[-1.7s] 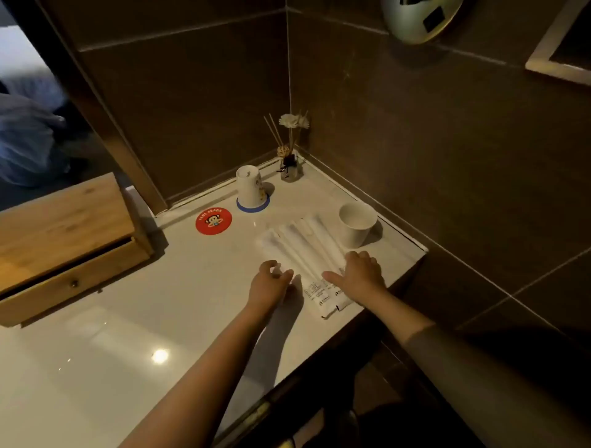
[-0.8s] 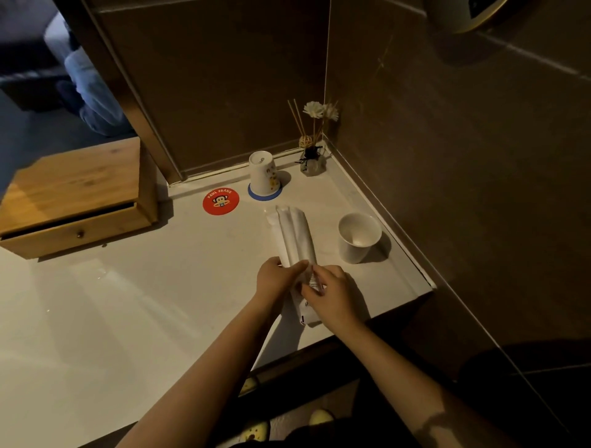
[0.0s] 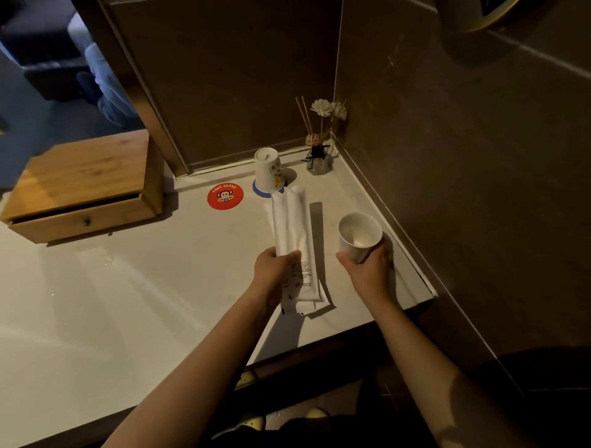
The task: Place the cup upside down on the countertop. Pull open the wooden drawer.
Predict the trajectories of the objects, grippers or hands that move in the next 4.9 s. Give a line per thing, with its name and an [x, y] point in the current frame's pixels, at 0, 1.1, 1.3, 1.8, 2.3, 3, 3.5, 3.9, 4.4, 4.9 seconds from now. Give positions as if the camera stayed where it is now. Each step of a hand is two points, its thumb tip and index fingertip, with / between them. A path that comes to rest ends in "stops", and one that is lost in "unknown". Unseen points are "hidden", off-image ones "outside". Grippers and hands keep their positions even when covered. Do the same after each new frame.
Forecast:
white ceramic cup: [359, 236] [236, 199] [241, 191] [222, 185] stops
white toothbrush packet: [299, 242] [199, 217] [182, 218] [179, 221] [181, 220] [185, 217] [168, 221] [100, 240] [51, 255] outside
white toothbrush packet: [284, 231] [183, 210] [167, 210] [163, 213] [164, 213] [168, 211] [151, 213] [78, 240] [25, 259] outside
white toothbrush packet: [275, 226] [174, 208] [158, 208] [156, 211] [158, 214] [162, 212] [144, 214] [69, 243] [18, 263] outside
left hand: [298, 253]/[295, 251] [195, 226]/[200, 226] [177, 226]/[181, 227] [174, 228]/[178, 229] [177, 225]/[180, 227] [182, 222]/[184, 225] [162, 228]/[165, 229] [99, 248]/[104, 250] [50, 265]/[58, 266] outside/[4, 273]
right hand: [338, 254]/[375, 234] [231, 204]/[252, 195] [232, 192]/[256, 179] [219, 193]/[221, 158] [212, 194]/[232, 173] [211, 194]/[227, 173] [224, 193]/[238, 173] [137, 213]/[135, 199] [106, 213]/[109, 202] [103, 208]/[108, 208]

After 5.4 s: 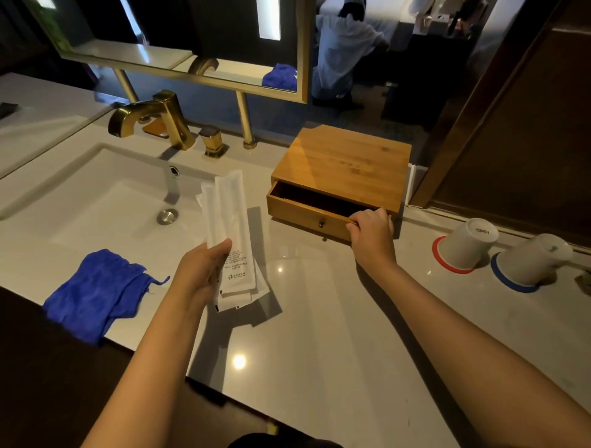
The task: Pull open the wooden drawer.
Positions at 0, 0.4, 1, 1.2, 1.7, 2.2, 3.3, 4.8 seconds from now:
wooden drawer: [323, 217] [323, 217] [318, 235] [318, 234] [317, 237] [317, 238] [316, 241] [329, 244]
white toothbrush packet: [234, 232] [223, 237] [214, 247] [213, 247] [210, 247] [212, 245] [215, 247] [313, 174]
white toothbrush packet: [217, 226] [205, 231] [194, 241] [193, 241] [189, 242] [192, 240] [196, 241] [300, 165]
white toothbrush packet: [208, 224] [196, 229] [186, 239] [185, 239] [181, 240] [183, 238] [187, 239] [292, 161]
left hand: [230, 241]/[231, 242] [220, 246]/[220, 251] [211, 257]/[211, 259] [209, 257]/[210, 260] [207, 257]/[207, 260] [209, 254]/[209, 259] [213, 256]/[214, 259] [311, 180]/[304, 185]
right hand: [349, 219]/[349, 219] [341, 222]/[344, 223] [333, 258]/[336, 259] [331, 257]/[334, 259] [330, 264]/[333, 265] [329, 267]/[333, 268] [326, 272]/[330, 273] [292, 266]/[298, 266]

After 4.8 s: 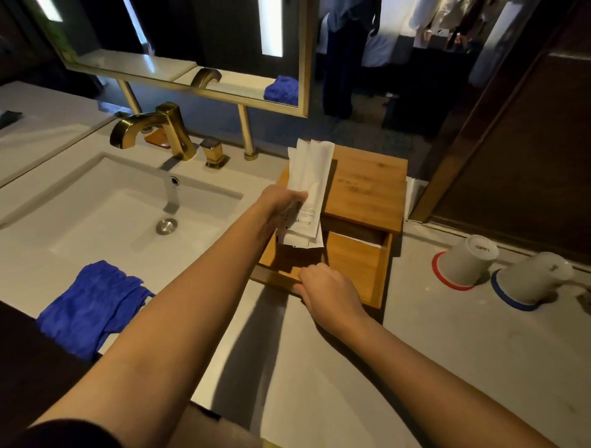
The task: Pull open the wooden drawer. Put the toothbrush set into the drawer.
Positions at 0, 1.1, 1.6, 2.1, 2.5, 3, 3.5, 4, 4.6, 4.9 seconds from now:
wooden drawer: [328, 260] [313, 276] [313, 290] stops
white toothbrush packet: [312, 188] [306, 190] [291, 204] [303, 208] [320, 213] [318, 252] [320, 255] [321, 252] [363, 265] [363, 265]
white toothbrush packet: [300, 180] [292, 182] [272, 199] [279, 206] [267, 231] [230, 222] [246, 221] [267, 225] [285, 226] [293, 219]
white toothbrush packet: [292, 176] [286, 176] [267, 193] [271, 198] [259, 222] [226, 220] [240, 222] [258, 226] [270, 220] [268, 224]
left hand: [310, 194]/[304, 199] [307, 197]/[297, 198] [291, 218]/[293, 209] [292, 215]/[296, 209] [268, 220]/[275, 217] [233, 214]/[236, 212] [246, 216]/[250, 213] [267, 221]/[269, 220] [277, 220]/[285, 223] [273, 226]/[282, 228]
right hand: [290, 282]/[296, 281] [282, 310]/[288, 305] [330, 274]/[322, 264] [304, 230]/[308, 228] [324, 239]/[328, 227] [343, 253]/[336, 245] [339, 252]/[334, 242] [341, 248]/[338, 246] [288, 241]/[291, 234] [295, 235]/[303, 232]

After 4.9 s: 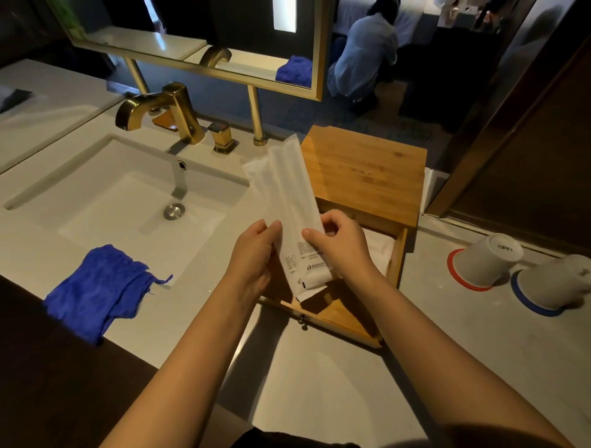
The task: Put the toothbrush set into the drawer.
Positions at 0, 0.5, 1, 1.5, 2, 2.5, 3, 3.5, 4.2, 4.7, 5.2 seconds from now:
white toothbrush packet: [301, 212] [316, 233] [319, 254] [320, 278] [321, 271] [318, 277] [311, 288] [311, 288] [311, 288] [311, 288] [311, 276]
white toothbrush packet: [275, 214] [243, 224] [242, 222] [242, 221] [249, 222] [283, 220] [287, 228] [319, 256] [312, 292] [313, 291] [308, 292]
left hand: [280, 217]/[289, 220] [240, 218]/[246, 215] [240, 217]/[244, 215] [239, 217]/[242, 214] [247, 217]/[251, 216] [284, 219]/[291, 215] [279, 215]/[277, 199] [250, 237]/[245, 219] [257, 243]/[268, 236] stops
right hand: [303, 227]/[312, 225] [323, 223]/[324, 232] [332, 256]/[331, 242] [329, 273]/[325, 258] [330, 271]/[329, 255] [301, 250]/[304, 249] [298, 256]/[305, 249] [341, 258]/[337, 244] [337, 291]/[331, 281] [336, 289]/[327, 277] [312, 263]/[310, 246]

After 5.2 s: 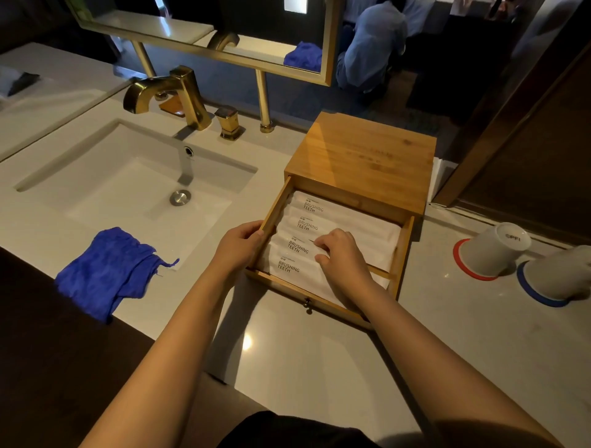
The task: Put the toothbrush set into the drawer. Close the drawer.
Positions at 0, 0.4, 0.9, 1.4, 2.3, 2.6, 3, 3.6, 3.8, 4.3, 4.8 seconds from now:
wooden drawer: [325, 260] [325, 260] [325, 260] [325, 260] [325, 260] [325, 260] [325, 260] [307, 266] [305, 261] [312, 249] [330, 223]
left hand: [262, 227]/[271, 218] [262, 227]/[271, 218] [261, 226]/[273, 217] [262, 227]/[272, 219] [262, 227]/[271, 218] [264, 229]/[272, 219] [262, 228]/[274, 225] [263, 222]/[272, 228] [267, 211]/[275, 219] [309, 179]/[314, 166] [313, 173]/[314, 160]
right hand: [317, 249]/[315, 233] [317, 249]/[311, 238] [319, 248]/[312, 232] [319, 268]/[318, 259] [327, 260]/[319, 259] [326, 261]/[320, 261] [303, 284]/[298, 282] [303, 296]/[290, 301] [300, 284]/[289, 286] [307, 273]/[296, 274] [326, 242]/[314, 242]

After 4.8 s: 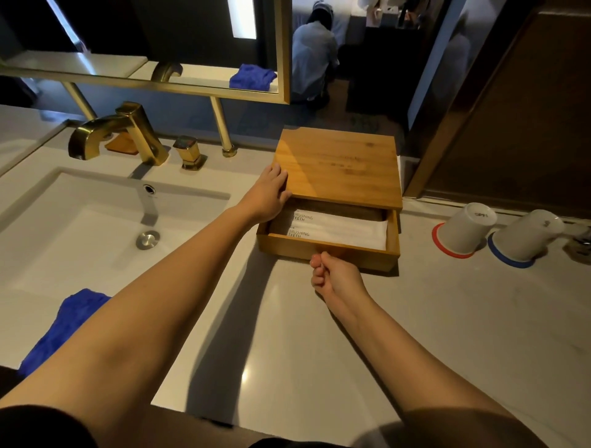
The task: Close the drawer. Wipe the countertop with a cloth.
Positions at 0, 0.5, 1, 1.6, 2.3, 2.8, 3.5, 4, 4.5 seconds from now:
wooden drawer: [329, 236] [333, 211] [334, 207] [333, 207] stops
blue cloth: [62, 325] [62, 325] [62, 325] [62, 325] [97, 330] [93, 336] [215, 288] [387, 285] [429, 263]
left hand: [291, 189]/[288, 176] [290, 184]/[289, 168] [291, 182]/[291, 164] [273, 210]/[278, 199] [92, 352]/[65, 327] [88, 371]/[76, 343] [196, 295]/[204, 269] [383, 278]/[382, 254] [329, 311]/[307, 299]
right hand: [320, 255]/[310, 257] [328, 213]/[316, 223] [327, 207]/[318, 217] [327, 203]/[320, 219] [138, 326]/[141, 309] [118, 340]/[107, 329] [228, 301]/[227, 285] [386, 279]/[391, 262] [420, 280]/[413, 251]

